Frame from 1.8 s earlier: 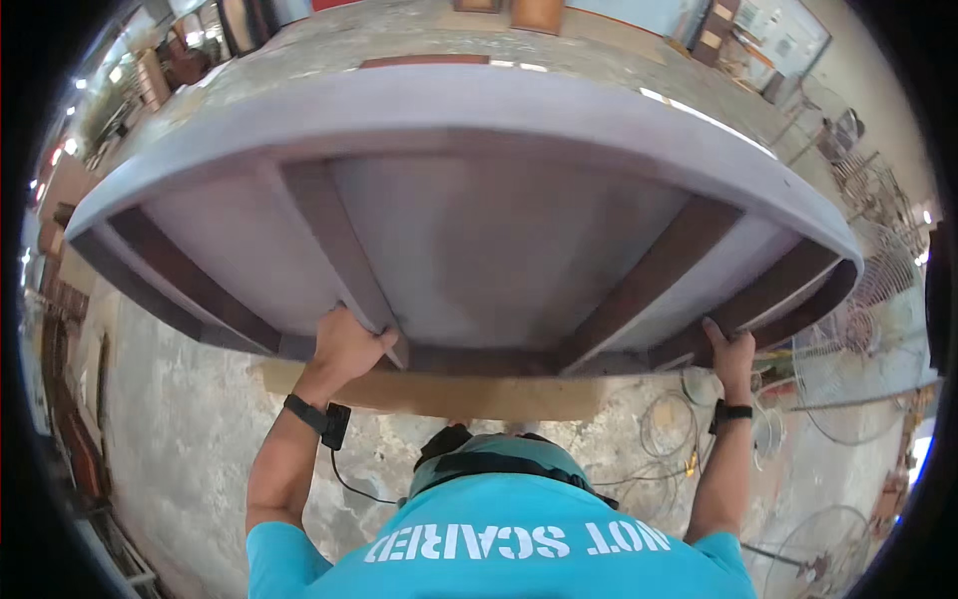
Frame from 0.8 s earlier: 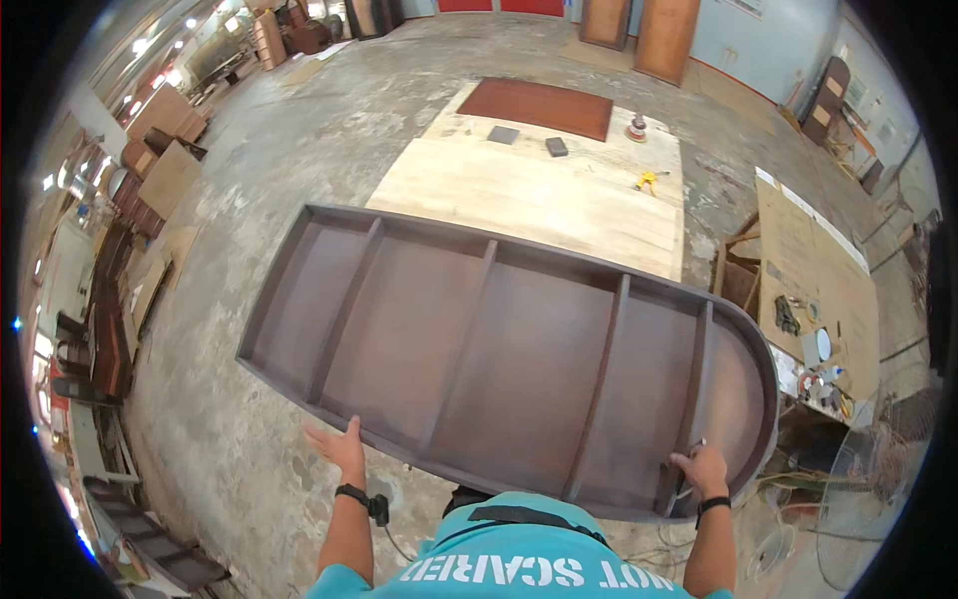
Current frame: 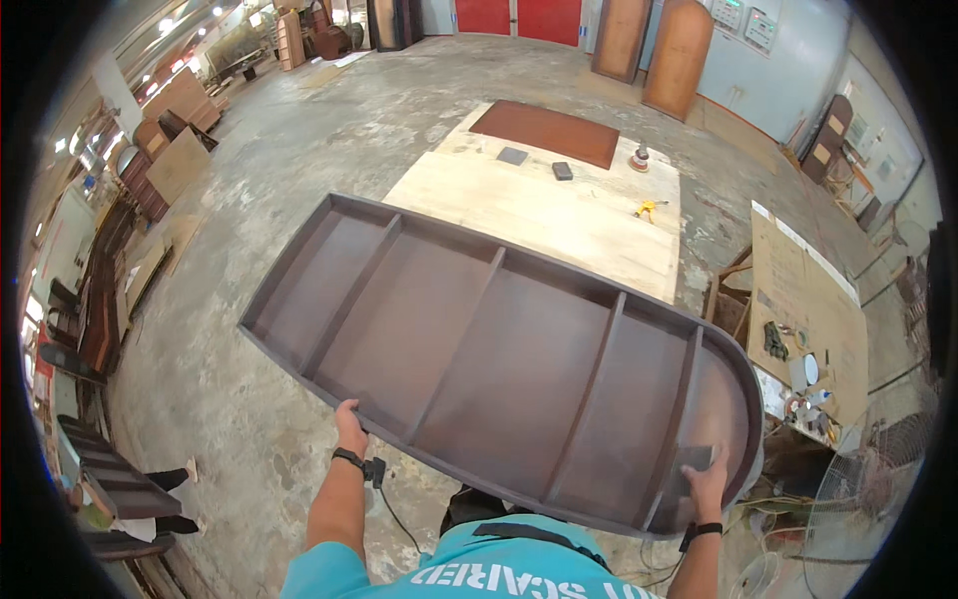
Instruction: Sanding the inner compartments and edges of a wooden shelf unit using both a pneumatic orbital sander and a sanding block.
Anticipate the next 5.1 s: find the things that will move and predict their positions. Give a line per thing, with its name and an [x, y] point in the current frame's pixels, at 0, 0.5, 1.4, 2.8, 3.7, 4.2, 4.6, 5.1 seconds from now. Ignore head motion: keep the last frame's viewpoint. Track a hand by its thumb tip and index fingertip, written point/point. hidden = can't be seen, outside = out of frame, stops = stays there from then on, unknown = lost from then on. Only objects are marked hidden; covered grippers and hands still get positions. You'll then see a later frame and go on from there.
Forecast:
dark arched wooden shelf unit: [501, 367] [475, 347] [440, 347] [501, 385] [542, 385] [528, 365] [489, 354] [489, 354]
gray sanding block: [695, 458] [644, 279] [366, 199] [644, 307] [691, 521] [567, 506] [616, 522] [408, 442]
left hand: [357, 390]/[362, 390] [313, 365]/[302, 383] [279, 348]/[277, 351] [475, 332]/[455, 306] [463, 309]/[446, 291] [471, 310]/[462, 287] [368, 395]/[364, 363] [330, 386]/[320, 351]
right hand: [691, 456]/[706, 444] [641, 283]/[645, 262] [359, 189]/[364, 190] [646, 296]/[646, 303] [696, 517]/[710, 518] [560, 502]/[588, 515] [611, 539]/[632, 518] [421, 468]/[430, 441]

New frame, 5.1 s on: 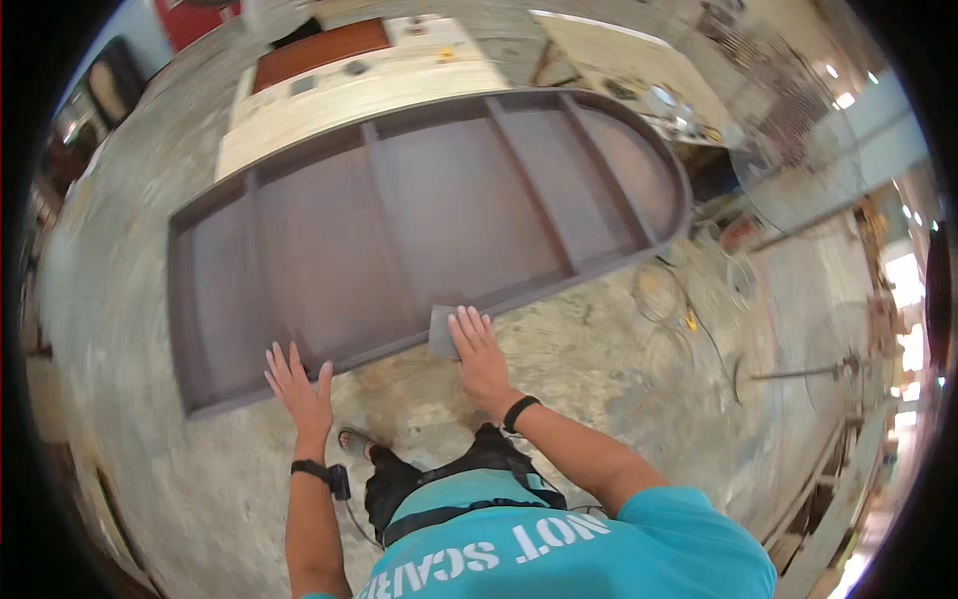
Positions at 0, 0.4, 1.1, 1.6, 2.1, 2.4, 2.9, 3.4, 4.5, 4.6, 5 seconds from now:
gray sanding block: [446, 331] [261, 404] [200, 355] [187, 251] [279, 316] [272, 259] [272, 207] [305, 369] [396, 190] [416, 251] [478, 289]
left hand: [331, 358]/[291, 336] [216, 391]/[216, 387] [222, 395]/[232, 382] [216, 395]/[229, 391] [199, 337]/[217, 337] [196, 345]/[212, 346] [194, 342]/[208, 349] [194, 341]/[195, 341] [304, 320]/[271, 303] stops
right hand: [477, 344]/[464, 307] [280, 411]/[254, 385] [212, 347]/[188, 349] [196, 250]/[181, 243] [293, 327]/[279, 297] [283, 271]/[276, 243] [284, 207]/[274, 195] [330, 390]/[317, 369] [421, 188]/[396, 175] [443, 249]/[416, 232] [510, 294]/[484, 272]

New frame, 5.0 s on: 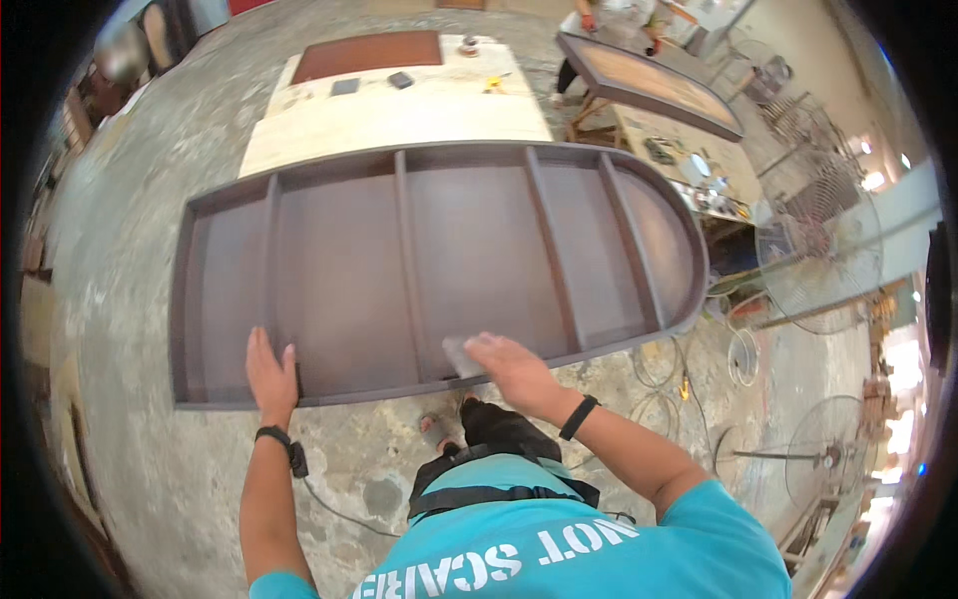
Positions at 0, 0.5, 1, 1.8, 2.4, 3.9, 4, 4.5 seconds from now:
gray sanding block: [464, 355] [546, 258] [526, 176] [642, 310] [598, 178] [702, 272] [704, 306] [699, 296]
left hand: [288, 341]/[261, 319] [444, 337]/[403, 312] [439, 332]/[400, 314] [439, 332]/[393, 319] [430, 333]/[386, 328] [405, 356]/[386, 346] [409, 347]/[389, 337] [397, 347]/[376, 330]
right hand: [495, 365]/[472, 339] [564, 268]/[553, 243] [540, 183]/[529, 168] [656, 319]/[648, 295] [615, 186]/[603, 170] [708, 269]/[698, 258] [708, 315]/[699, 297] [708, 291]/[704, 296]

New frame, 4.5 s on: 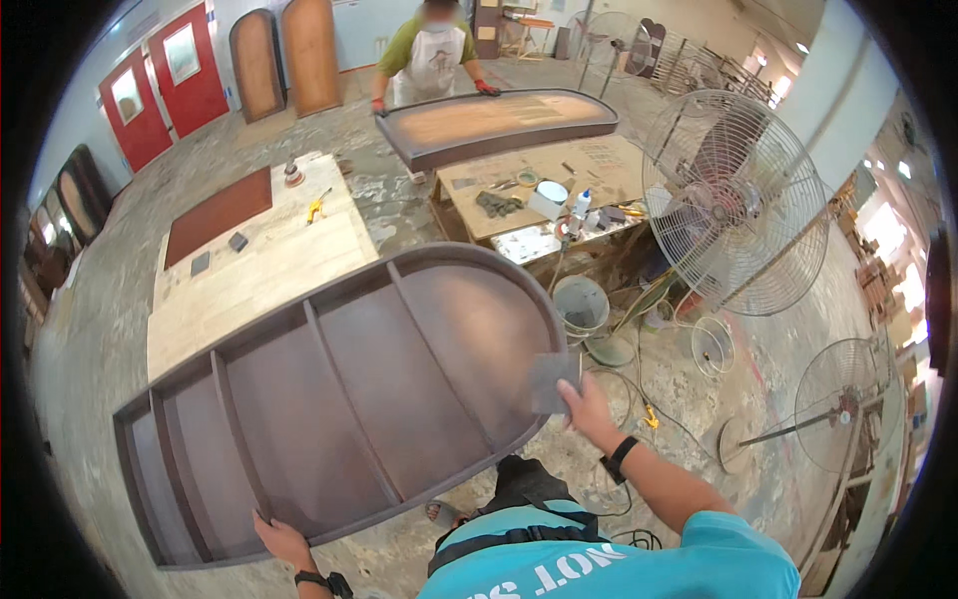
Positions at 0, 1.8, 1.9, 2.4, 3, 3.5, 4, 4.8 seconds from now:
gray sanding block: [555, 382] [608, 211] [608, 211] [608, 211] [608, 211] [608, 211] [608, 211] hidden
red pneumatic orbital sander with hose: [566, 229] [566, 235] [588, 241] [572, 367] [340, 316] [360, 288] [364, 284] [299, 319]
left hand: [273, 514]/[253, 504] [390, 479]/[366, 493] [387, 478]/[359, 486] [418, 458]/[377, 448] [286, 504]/[247, 497] [288, 507]/[252, 499] [286, 508]/[254, 504] [290, 501]/[259, 470]
right hand: [559, 375]/[563, 377] [560, 235]/[573, 228] [586, 241]/[593, 228] [571, 370]/[565, 343] [343, 301]/[347, 312] [376, 269]/[363, 283] [380, 266]/[365, 279] [311, 299]/[295, 307]

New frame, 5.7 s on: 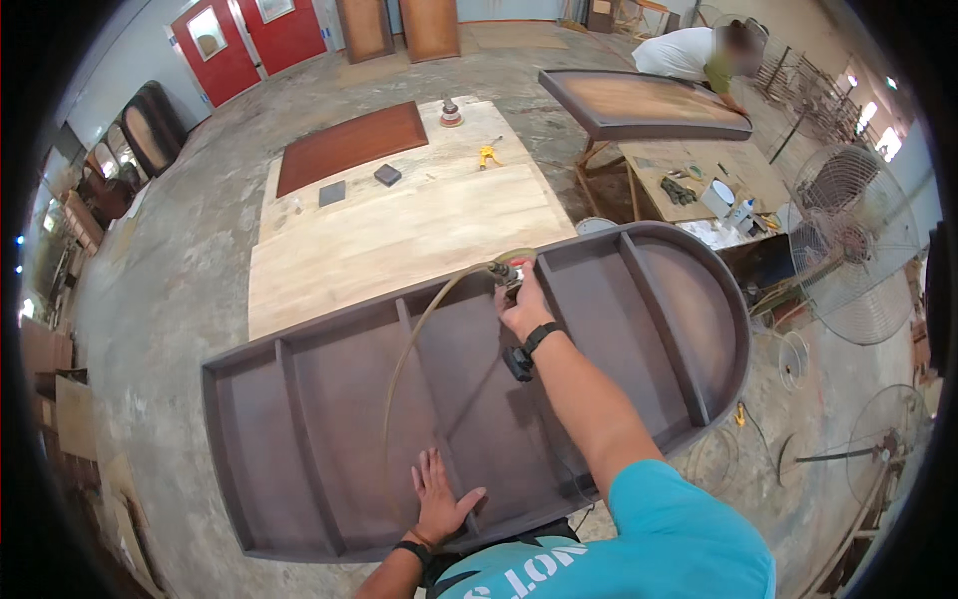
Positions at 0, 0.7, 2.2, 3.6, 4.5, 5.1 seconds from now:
red pneumatic orbital sander with hose: [513, 271] [383, 322] [266, 378] [246, 376] [232, 408] [251, 507]
left hand: [483, 484]/[437, 445] [335, 479]/[304, 450] [246, 474]/[218, 455] [243, 470]/[245, 461] [237, 471]/[252, 458] [225, 466]/[254, 463]
right hand: [528, 253]/[512, 263] [393, 299]/[375, 310] [270, 357]/[266, 373] [250, 355]/[245, 368] [219, 385]/[234, 397] [240, 486]/[257, 496]

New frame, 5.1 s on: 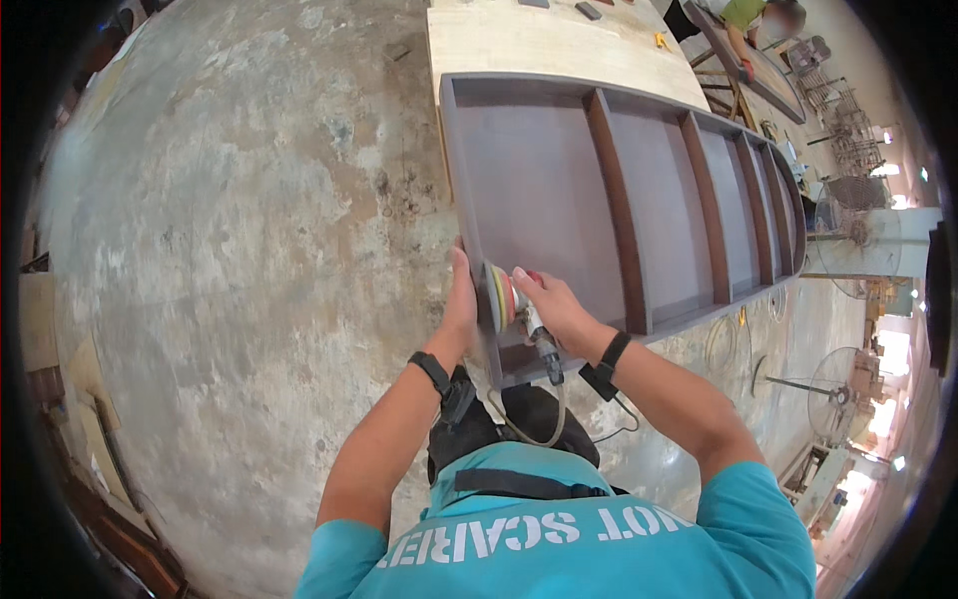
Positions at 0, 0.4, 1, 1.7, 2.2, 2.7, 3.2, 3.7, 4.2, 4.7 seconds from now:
red pneumatic orbital sander with hose: [512, 301] [524, 344] [567, 344] [625, 329] [693, 301] [674, 308] [696, 306] [726, 287] [750, 280] [744, 287]
left hand: [458, 239]/[488, 237] [466, 235]/[482, 226] [497, 248]/[469, 222] [497, 245]/[464, 222] [480, 250]/[451, 229] [475, 251]/[450, 236] [471, 252]/[436, 240] [455, 257]/[424, 250] [697, 322]/[698, 299] [710, 317]/[710, 305]
right hand: [518, 262]/[513, 283] [531, 305]/[523, 323] [552, 331]/[560, 316] [611, 316]/[616, 302] [690, 292]/[691, 269] [670, 297]/[673, 292] [686, 295]/[690, 289] [727, 277]/[724, 264] [747, 272]/[743, 265] [742, 276]/[739, 270]

